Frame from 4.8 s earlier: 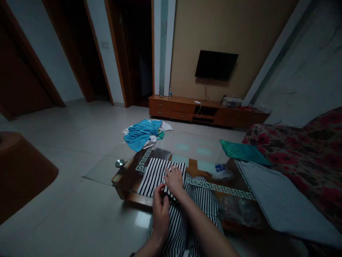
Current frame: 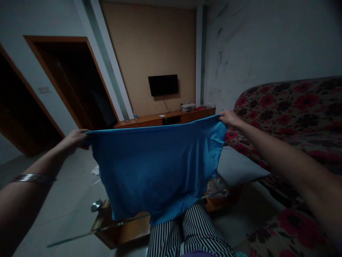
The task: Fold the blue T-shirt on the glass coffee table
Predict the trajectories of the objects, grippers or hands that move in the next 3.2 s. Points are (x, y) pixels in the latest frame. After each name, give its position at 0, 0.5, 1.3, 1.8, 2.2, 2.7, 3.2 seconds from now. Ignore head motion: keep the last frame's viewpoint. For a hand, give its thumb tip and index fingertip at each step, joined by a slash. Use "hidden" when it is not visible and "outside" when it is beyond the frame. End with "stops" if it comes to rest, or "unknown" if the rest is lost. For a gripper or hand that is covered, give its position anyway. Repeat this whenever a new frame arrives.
blue T-shirt: (159, 170) (162, 179) (166, 194) (165, 187) (166, 175) (166, 167) (168, 169)

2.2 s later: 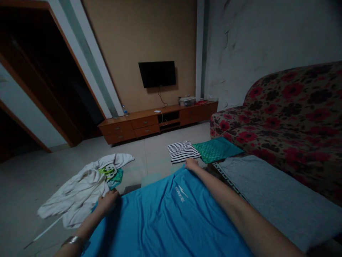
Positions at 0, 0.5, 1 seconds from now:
blue T-shirt: (166, 218) (166, 203) (169, 211)
right hand: (186, 167)/(186, 166) (188, 139)/(187, 138) (200, 162)/(195, 157)

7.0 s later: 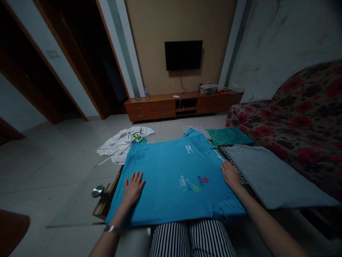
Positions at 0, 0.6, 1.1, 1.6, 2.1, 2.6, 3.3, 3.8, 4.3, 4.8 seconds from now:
blue T-shirt: (175, 180) (179, 181) (176, 179) (177, 173) (176, 174) (175, 178) (175, 172) (175, 178) (181, 181) (182, 183)
left hand: (144, 181)/(143, 173) (125, 167)/(128, 159) unknown
right hand: (222, 167)/(223, 163) (226, 172)/(225, 166) (225, 174)/(224, 169) (210, 141)/(207, 140) (201, 132)/(202, 130) (201, 130)/(202, 131) (192, 141)/(192, 137) (222, 166)/(220, 161) (259, 221)/(254, 207) (258, 218)/(249, 205)

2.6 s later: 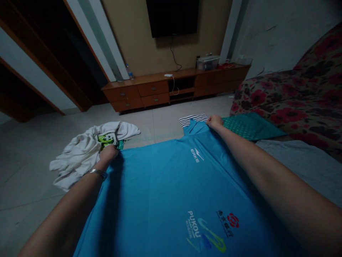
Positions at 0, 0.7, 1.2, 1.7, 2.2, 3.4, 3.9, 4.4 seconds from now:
blue T-shirt: (174, 200) (174, 208) (174, 223) (188, 256) outside outside hidden outside
right hand: (207, 122)/(209, 123) (199, 147)/(197, 139) (257, 193)/(250, 181) outside outside unknown

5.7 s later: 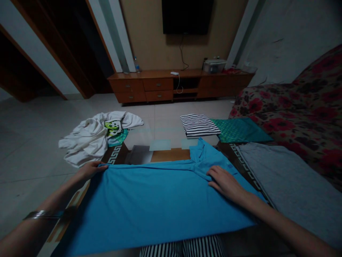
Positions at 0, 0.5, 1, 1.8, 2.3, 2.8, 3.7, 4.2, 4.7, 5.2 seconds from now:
blue T-shirt: (163, 201) (163, 198) (167, 198) (174, 197) (175, 201) (175, 207) (179, 226) (176, 224) (170, 226) (168, 224)
right hand: (211, 184)/(207, 177) (199, 144)/(196, 144) (191, 149)/(192, 147) (202, 154)/(200, 149) (267, 220)/(261, 207) (269, 240)/(248, 227) (177, 208)/(170, 201) (178, 206)/(172, 200) (179, 196)/(177, 183) (206, 188)/(200, 179)

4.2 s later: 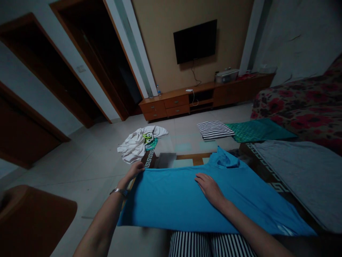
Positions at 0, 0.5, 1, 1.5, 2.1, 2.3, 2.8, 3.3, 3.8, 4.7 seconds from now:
blue T-shirt: (199, 198) (194, 198) (193, 194) (196, 191) (201, 184) (200, 185) (201, 185) (199, 183) (199, 184) (192, 181)
left hand: (144, 169)/(143, 168) (151, 170)/(151, 166) (163, 175)/(161, 165) (213, 153)/(213, 147) (214, 152)/(214, 150) (210, 150)/(210, 148) (206, 151)/(207, 149) (205, 150)/(205, 148) (207, 147)/(208, 146) (221, 161)/(217, 152)
right hand: (199, 183)/(194, 179) (200, 177)/(197, 169) (219, 170)/(214, 164) (240, 162)/(234, 162) (223, 145)/(218, 143) (224, 143)/(222, 142) (229, 148)/(225, 144) (224, 142)/(226, 143) (225, 143)/(222, 139) (229, 155)/(226, 149)

